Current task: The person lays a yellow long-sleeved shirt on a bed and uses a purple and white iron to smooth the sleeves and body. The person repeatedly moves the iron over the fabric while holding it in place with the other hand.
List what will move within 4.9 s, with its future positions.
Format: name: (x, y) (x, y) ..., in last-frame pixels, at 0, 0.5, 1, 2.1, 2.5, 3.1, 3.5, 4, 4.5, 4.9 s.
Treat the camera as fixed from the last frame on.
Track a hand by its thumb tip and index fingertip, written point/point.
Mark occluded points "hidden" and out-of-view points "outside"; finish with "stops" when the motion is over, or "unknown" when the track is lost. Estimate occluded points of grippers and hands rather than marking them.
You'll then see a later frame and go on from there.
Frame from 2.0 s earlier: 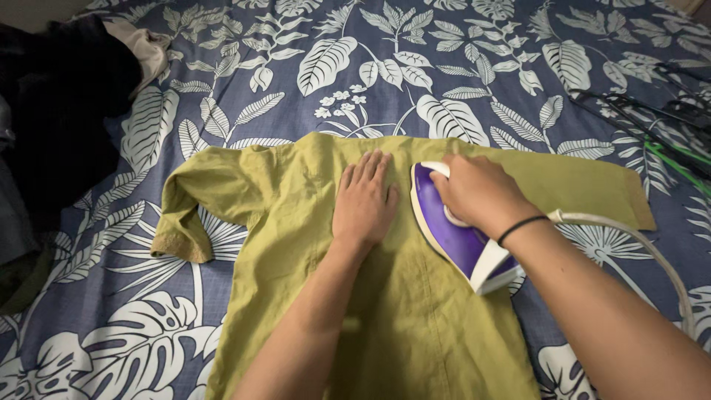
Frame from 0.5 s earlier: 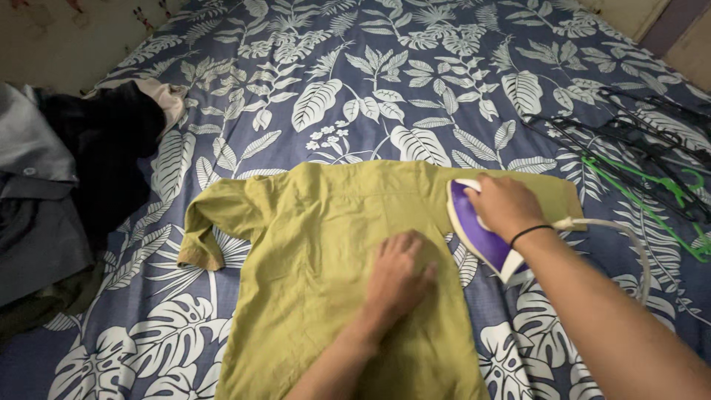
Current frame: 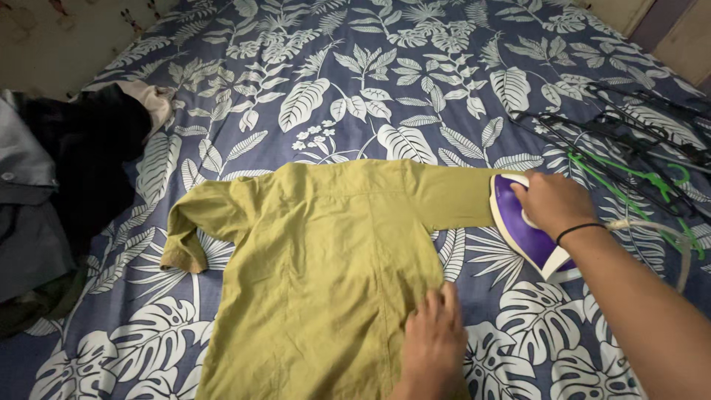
purple and white iron: (531, 228) (562, 227) (580, 217) (461, 208) (420, 199) (422, 227) (416, 204) (425, 230) (401, 204) (395, 210)
left hand: (455, 325)/(444, 296) (449, 360)/(437, 349) (519, 315)/(501, 283) (378, 208)/(384, 181) (368, 212)/(369, 179) (360, 209)/(363, 183) (355, 204)/(357, 180) (311, 193)/(312, 174) (278, 194)/(279, 172) (276, 192)/(277, 174)
right hand: (514, 189)/(529, 189) (543, 187)/(560, 187) (558, 175)/(578, 174) (443, 174)/(452, 170) (402, 166)/(416, 165) (401, 189)/(419, 193) (399, 168)/(413, 168) (396, 190)/(406, 191) (376, 170)/(386, 167) (366, 172)/(376, 171)

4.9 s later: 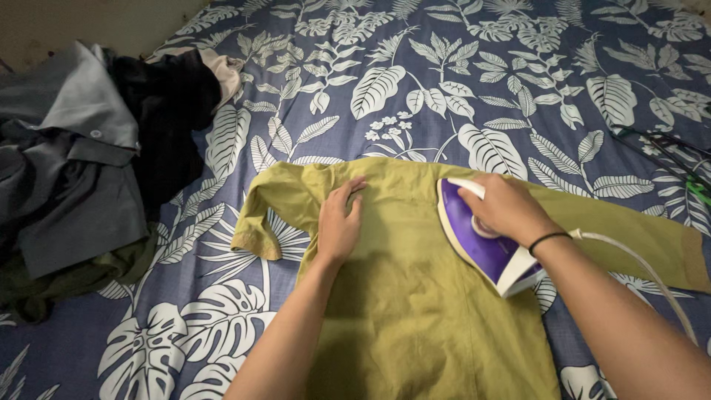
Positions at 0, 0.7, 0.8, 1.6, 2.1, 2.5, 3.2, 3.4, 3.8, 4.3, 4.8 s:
purple and white iron: (487, 236) (453, 217) (453, 216) (454, 220) (455, 218) (491, 214) (504, 236) (506, 225) (512, 238) (467, 242) (444, 219)
yellow long-sleeved shirt: (422, 280) (422, 280) (422, 280) (417, 270) (416, 270) (429, 270) (431, 272) (432, 270) (425, 273) (425, 273) (399, 270)
left hand: (358, 198)/(361, 178) (359, 210)/(365, 184) (362, 212)/(366, 187) (342, 169)/(337, 159) (382, 190)/(384, 166) (361, 169)/(359, 160) (403, 172)/(411, 171) (401, 176)/(409, 168) (378, 186)/(390, 170) (331, 194)/(331, 169) (273, 202)/(238, 161)
right hand: (460, 190)/(468, 190) (432, 177)/(446, 178) (430, 177)/(442, 177) (432, 180)/(443, 177) (433, 180)/(449, 179) (473, 174)/(490, 175) (485, 194)/(502, 185) (490, 185)/(509, 185) (483, 196)/(488, 190) (437, 204)/(447, 204) (421, 178)/(433, 177)

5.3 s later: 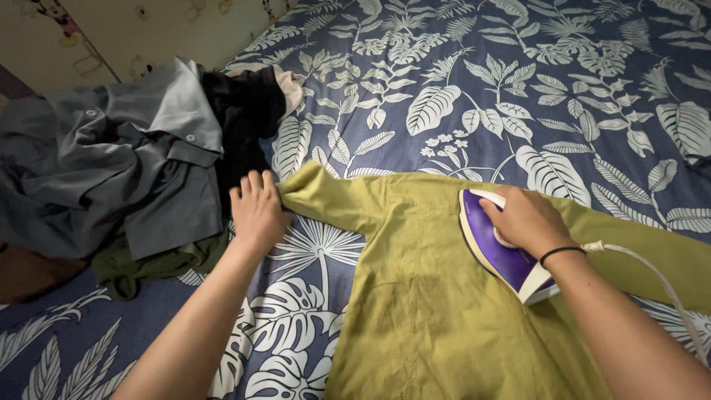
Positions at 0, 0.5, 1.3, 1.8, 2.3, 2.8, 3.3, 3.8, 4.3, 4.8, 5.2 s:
purple and white iron: (505, 244) (514, 263) (520, 261) (584, 273) (631, 273) outside outside (631, 272) (649, 300) (656, 281) (690, 311)
yellow long-sleeved shirt: (461, 293) (467, 293) (479, 300) stops
left hand: (283, 212)/(267, 173) (380, 205)/(378, 194) (469, 227)/(464, 199) (480, 234)/(466, 201) (482, 236)/(471, 204) (485, 244)/(479, 211) (505, 247)/(514, 223) (561, 257)/(566, 228) (565, 259)/(569, 229) (568, 262)/(574, 231) (605, 276)/(607, 234)
right hand: (482, 202)/(495, 201) (486, 219)/(497, 218) (502, 217)/(518, 219) (563, 228)/(583, 224) (615, 226)/(637, 230) outside (676, 275)/(674, 267) (612, 227)/(627, 232) (618, 250)/(632, 249) (637, 234)/(656, 236) (665, 259)/(679, 258)

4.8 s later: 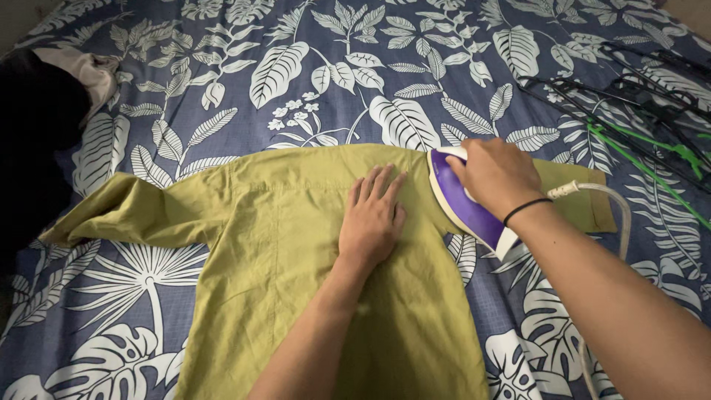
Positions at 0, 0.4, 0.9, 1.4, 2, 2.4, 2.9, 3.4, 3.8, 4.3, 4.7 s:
purple and white iron: (471, 202) (495, 221) (512, 211) (543, 234) (570, 233) (577, 230) (598, 219) (612, 238) (582, 239) (531, 205) (588, 224)
left hand: (400, 206)/(400, 172) (437, 209)/(432, 167) (452, 234)/(457, 218) (485, 229)/(496, 213) (501, 228)/(500, 220) (507, 222)/(506, 214) (508, 204)/(505, 166) (496, 203)/(483, 162) (480, 200)/(465, 160) (466, 197)/(455, 160) (464, 225)/(459, 197)
right hand: (448, 161)/(466, 159) (473, 180)/(486, 175) (504, 166)/(522, 168) (536, 189)/(558, 188) (568, 187)/(578, 185) (575, 182)/(597, 185) (597, 171)/(619, 173) (603, 193)/(602, 186) (569, 193)/(574, 192) (518, 160)/(531, 164) (595, 177)/(615, 183)

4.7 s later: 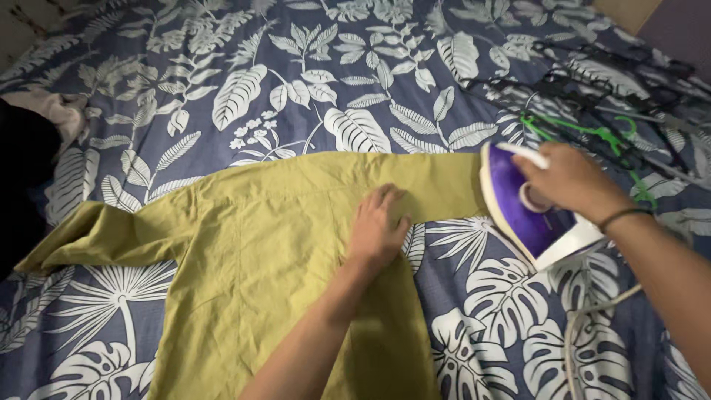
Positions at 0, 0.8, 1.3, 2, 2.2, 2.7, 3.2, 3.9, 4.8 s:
purple and white iron: (533, 206) (597, 176) (598, 183) (581, 181) (549, 190) stops
yellow long-sleeved shirt: (298, 278) (298, 278) (298, 278) (298, 278) (298, 269) (293, 247) (297, 215) (289, 226) (292, 241)
left hand: (407, 217)/(401, 191) (535, 316)/(510, 284) (595, 394)/(563, 376) (296, 207)/(299, 207) (219, 187)/(217, 170) (180, 161)/(175, 157) (186, 129)/(170, 113) (147, 255)/(129, 261) (213, 300)/(184, 272)
right hand: (515, 161)/(535, 164) (607, 184)/(605, 179) (603, 203)/(597, 198) (543, 215)/(557, 206) (422, 190)/(424, 170) (367, 145)/(375, 138) (348, 113)/(355, 83) (371, 252)/(392, 207) (450, 218)/(470, 199)

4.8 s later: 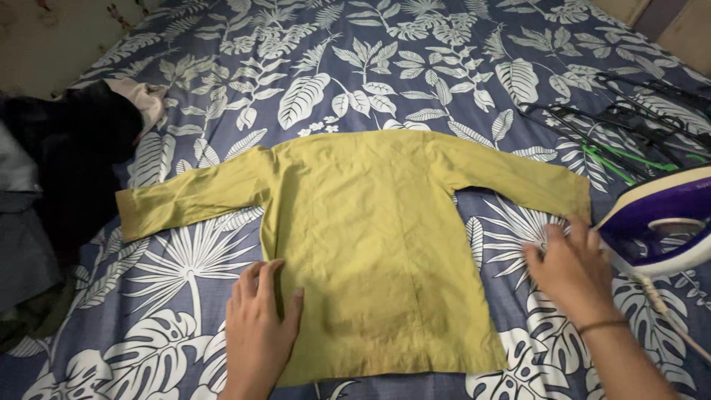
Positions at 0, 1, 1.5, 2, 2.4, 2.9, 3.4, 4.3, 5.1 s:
purple and white iron: (660, 224) (660, 224) (669, 216) (686, 198) (702, 204) (532, 181) (511, 182) (608, 216) (435, 213)
yellow long-sleeved shirt: (369, 247) (366, 244) (363, 248) (362, 247) (358, 231) (364, 233) stops
left hand: (298, 293)/(275, 262) (366, 334)/(351, 294) (484, 366)/(482, 353) (567, 300)/(562, 276) (555, 238)/(552, 222) (423, 184)/(427, 165) (408, 185)/(409, 156) (415, 195)/(413, 163) (376, 205)/(371, 173)
right hand: (525, 246)/(547, 229) (660, 265)/(676, 262) (676, 229)/(677, 222) (704, 171)/outside outside (512, 141)/(531, 151) (487, 148)/(506, 155) (575, 172)/(599, 181) (413, 171)/(418, 165)

